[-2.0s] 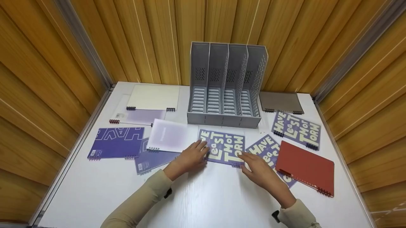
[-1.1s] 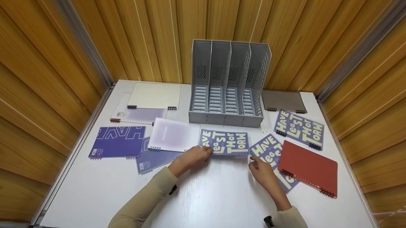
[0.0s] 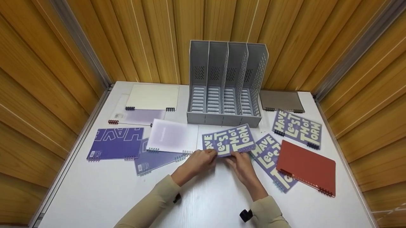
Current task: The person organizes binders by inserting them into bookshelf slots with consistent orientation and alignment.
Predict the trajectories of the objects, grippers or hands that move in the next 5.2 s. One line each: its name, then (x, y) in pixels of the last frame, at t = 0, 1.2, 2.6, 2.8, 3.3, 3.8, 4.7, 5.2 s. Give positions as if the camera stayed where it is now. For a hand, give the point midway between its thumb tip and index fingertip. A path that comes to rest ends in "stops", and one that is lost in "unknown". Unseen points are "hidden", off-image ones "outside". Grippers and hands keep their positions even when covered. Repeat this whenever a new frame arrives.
purple notebook with bold cream lettering: (228, 141) (243, 133) (274, 104) (275, 97) (265, 88) (255, 84) (253, 81) (252, 81)
left hand: (218, 160) (192, 120) (192, 108) stops
right hand: (235, 151) (253, 145) (277, 117) (279, 110) (269, 100) (260, 94) (256, 93) (253, 92)

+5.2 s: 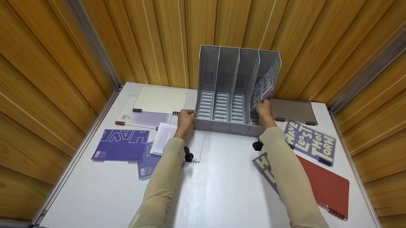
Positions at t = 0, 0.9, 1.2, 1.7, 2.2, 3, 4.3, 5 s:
white and lilac gradient notebook: (167, 138) (167, 138) (167, 138) (167, 138) (176, 147) (179, 147) (184, 151) (195, 156)
left hand: (198, 115) (200, 115) (198, 119) (194, 139) (178, 147) (177, 153) (177, 154) (189, 158)
right hand: (263, 101) (237, 122) (224, 140) (209, 156) (204, 158) (203, 158) (203, 157) (196, 157)

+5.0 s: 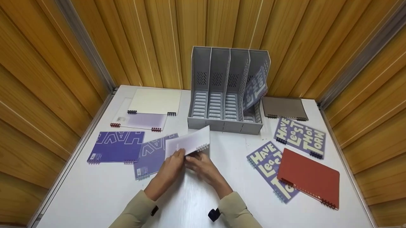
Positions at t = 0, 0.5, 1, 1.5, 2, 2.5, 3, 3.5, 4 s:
white and lilac gradient notebook: (188, 143) (192, 145) (195, 144) (202, 145) (223, 147) (239, 134) (259, 112) (272, 97) (262, 92)
left hand: (184, 156) (189, 160) (192, 162) (199, 160) (192, 142) (191, 120) (192, 117) stops
right hand: (192, 155) (198, 155) (202, 157) (211, 157) (232, 156) (248, 146) (265, 125) (275, 111) (265, 104)

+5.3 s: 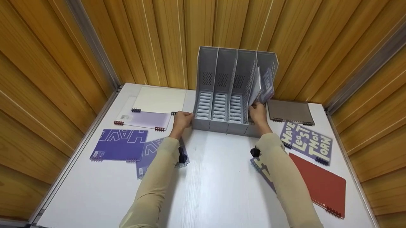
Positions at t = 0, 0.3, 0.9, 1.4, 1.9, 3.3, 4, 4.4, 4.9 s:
purple notebook with outlined lettering: (152, 155) (152, 155) (152, 155) (152, 155) (152, 155) (152, 155) (152, 155) (175, 152) (179, 149)
left hand: (196, 117) (197, 117) (196, 117) (196, 118) (196, 116) (160, 168) (160, 170) (162, 168) (162, 166)
right hand: (255, 105) (258, 105) (259, 108) (262, 113) (254, 124) (215, 153) (199, 156) stops

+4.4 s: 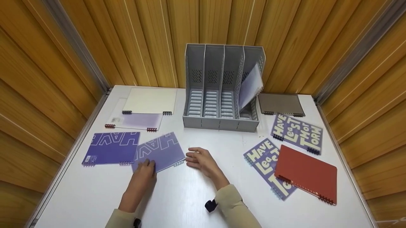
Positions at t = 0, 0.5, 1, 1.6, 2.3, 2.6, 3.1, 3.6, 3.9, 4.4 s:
purple notebook with outlined lettering: (159, 153) (161, 150) (169, 145) (189, 142) (193, 138) (196, 138) (211, 137) (228, 134) (235, 132) (239, 128)
left hand: (156, 168) (156, 167) (168, 165) (187, 163) (192, 162) (194, 157) (189, 144) (189, 127) (186, 119) (188, 113)
right hand: (193, 154) (192, 154) (184, 160) (192, 155) (197, 152) (203, 150) (219, 147) (235, 149) (241, 149) (243, 147)

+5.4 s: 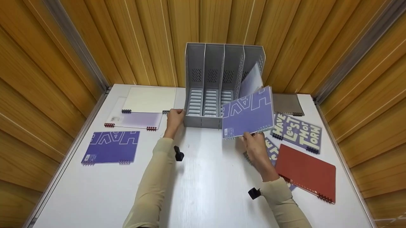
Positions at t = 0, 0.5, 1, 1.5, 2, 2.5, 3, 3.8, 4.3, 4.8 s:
purple notebook with outlined lettering: (248, 114) (251, 108) (250, 100) (245, 91) (236, 90) (233, 89) stops
right hand: (252, 128) (253, 121) (252, 113) (246, 105) (239, 103) (237, 99) (237, 102) (231, 101) (232, 100) (236, 108)

